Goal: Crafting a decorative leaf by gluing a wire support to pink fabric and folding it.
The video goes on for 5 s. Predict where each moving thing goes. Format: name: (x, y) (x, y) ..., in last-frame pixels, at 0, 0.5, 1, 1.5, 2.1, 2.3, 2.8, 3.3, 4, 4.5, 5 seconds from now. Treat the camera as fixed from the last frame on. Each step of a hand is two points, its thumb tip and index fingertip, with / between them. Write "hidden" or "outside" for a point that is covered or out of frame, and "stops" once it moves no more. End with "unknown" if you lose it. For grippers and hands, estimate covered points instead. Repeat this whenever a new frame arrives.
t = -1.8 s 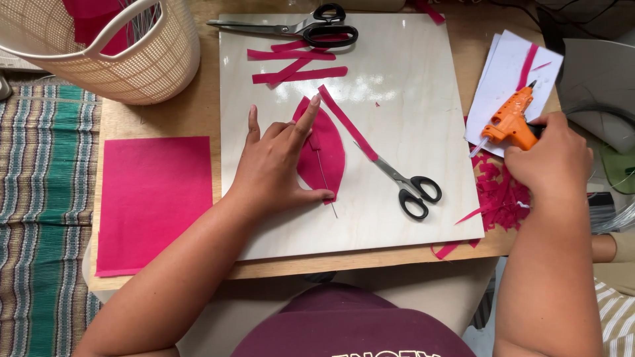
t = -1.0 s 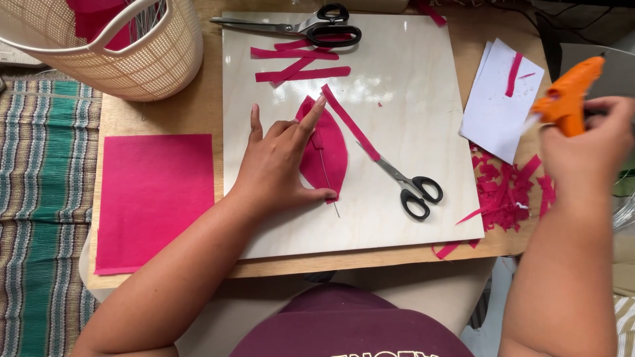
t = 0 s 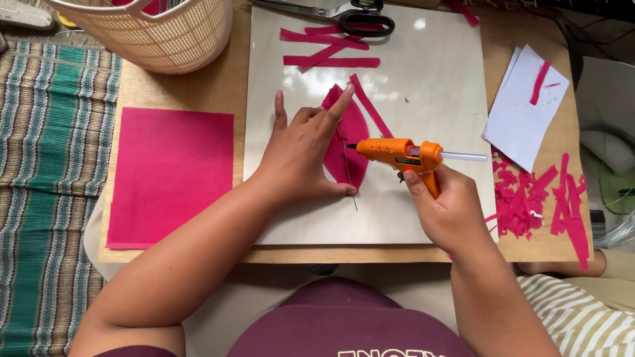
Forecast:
orange hot glue gun: (405, 158) (394, 154) (399, 154) (399, 155) (394, 160) (395, 159) (399, 159) (394, 166) (394, 171) (398, 170) (396, 175)
right hand: (410, 172)/(408, 182) (397, 168)/(412, 188) (402, 169)/(415, 186) (402, 171)/(419, 191) (397, 176)/(413, 194) (399, 175)/(415, 195) (401, 175)/(421, 196) (399, 182)/(418, 202) (399, 188)/(418, 207) (403, 187)/(422, 206) (402, 192)/(421, 212)

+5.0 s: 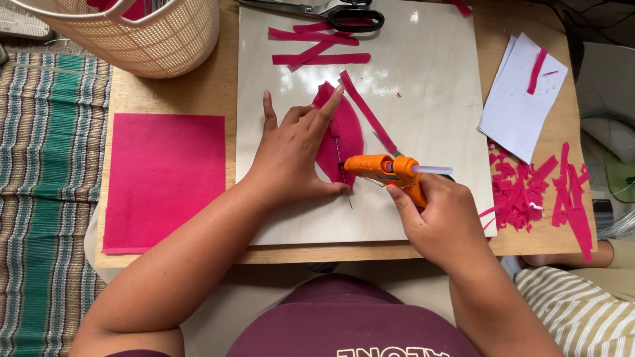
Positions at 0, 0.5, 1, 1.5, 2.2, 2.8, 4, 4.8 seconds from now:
orange hot glue gun: (388, 171) (394, 170) (391, 175) (390, 174) (397, 175) (398, 177) (398, 183) (402, 183)
left hand: (351, 193)/(338, 88) (353, 194)/(338, 88) (351, 195)/(338, 90) (352, 198)/(339, 91) (352, 198)/(339, 91) (354, 200)/(339, 90) (355, 201)/(340, 92) (359, 198)/(350, 101)
right hand: (394, 188)/(415, 207) (399, 189)/(421, 208) (396, 193)/(422, 214) (395, 192)/(414, 208) (402, 192)/(422, 210) (404, 195)/(425, 212) (406, 201)/(428, 218) (408, 200)/(430, 218)

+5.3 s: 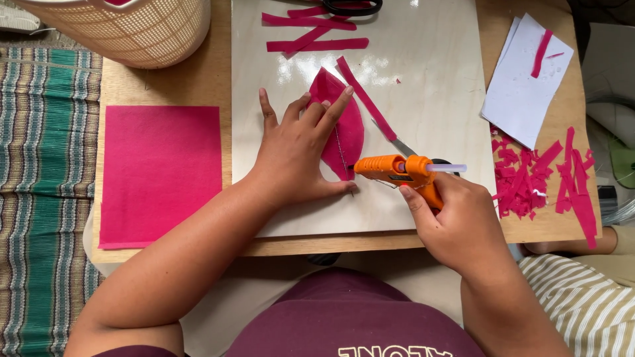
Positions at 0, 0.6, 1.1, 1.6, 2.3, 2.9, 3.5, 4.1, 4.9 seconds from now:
orange hot glue gun: (401, 172) (397, 176) (396, 176) (400, 178) (402, 180) (398, 194) (566, 106) (526, 116) (526, 116)
left hand: (357, 189)/(347, 89) (357, 190)/(349, 92) (356, 191)/(349, 92) (358, 192)/(349, 92) (358, 191)/(348, 91) (357, 192)/(348, 92) (356, 195)/(348, 91) (356, 196)/(344, 86) (355, 197)/(335, 78)
right hand: (408, 189)/(431, 207) (406, 195)/(425, 208) (405, 196)/(427, 209) (408, 197)/(433, 213) (410, 200)/(436, 218) (412, 212)/(413, 195) (564, 143)/(609, 107) (459, 94)/(467, 58) (348, 107)/(343, 105)

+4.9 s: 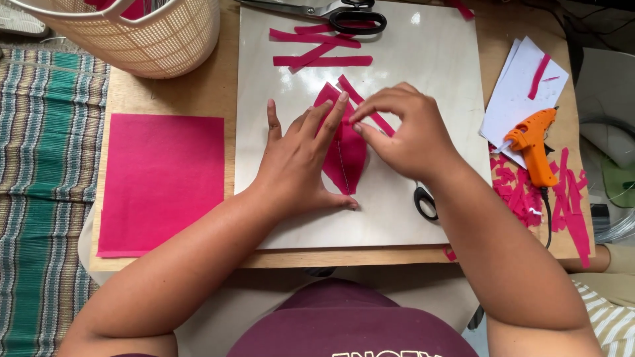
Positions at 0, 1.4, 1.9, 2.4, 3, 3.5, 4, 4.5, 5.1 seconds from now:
left hand: (358, 211)/(342, 95) (357, 180)/(334, 132) (356, 173)/(337, 143) (357, 174)/(335, 149) (343, 159)/(336, 148) (342, 160)/(333, 149) (341, 161)/(339, 146) stops
right hand: (355, 124)/(350, 121) (358, 185)/(351, 187) (356, 185)/(352, 190) (355, 188)/(351, 191) (381, 188)/(349, 165) (368, 192)/(345, 165) (371, 204)/(352, 183) (372, 215)/(354, 197) (376, 225)/(364, 201)

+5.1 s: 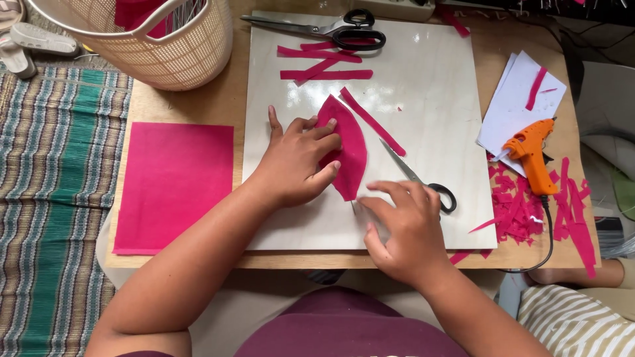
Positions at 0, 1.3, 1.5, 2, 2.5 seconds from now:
pink fabric leaf with wire stem: (342, 147) (370, 197) (469, 183) outside outside
left hand: (336, 168)/(338, 151) (279, 108)/(280, 71) (280, 104)/(282, 73) (295, 107)/(299, 81) (305, 112)/(310, 89)
right hand: (373, 229)/(361, 206) (433, 248)/(432, 253) (582, 218)/(586, 229) outside outside

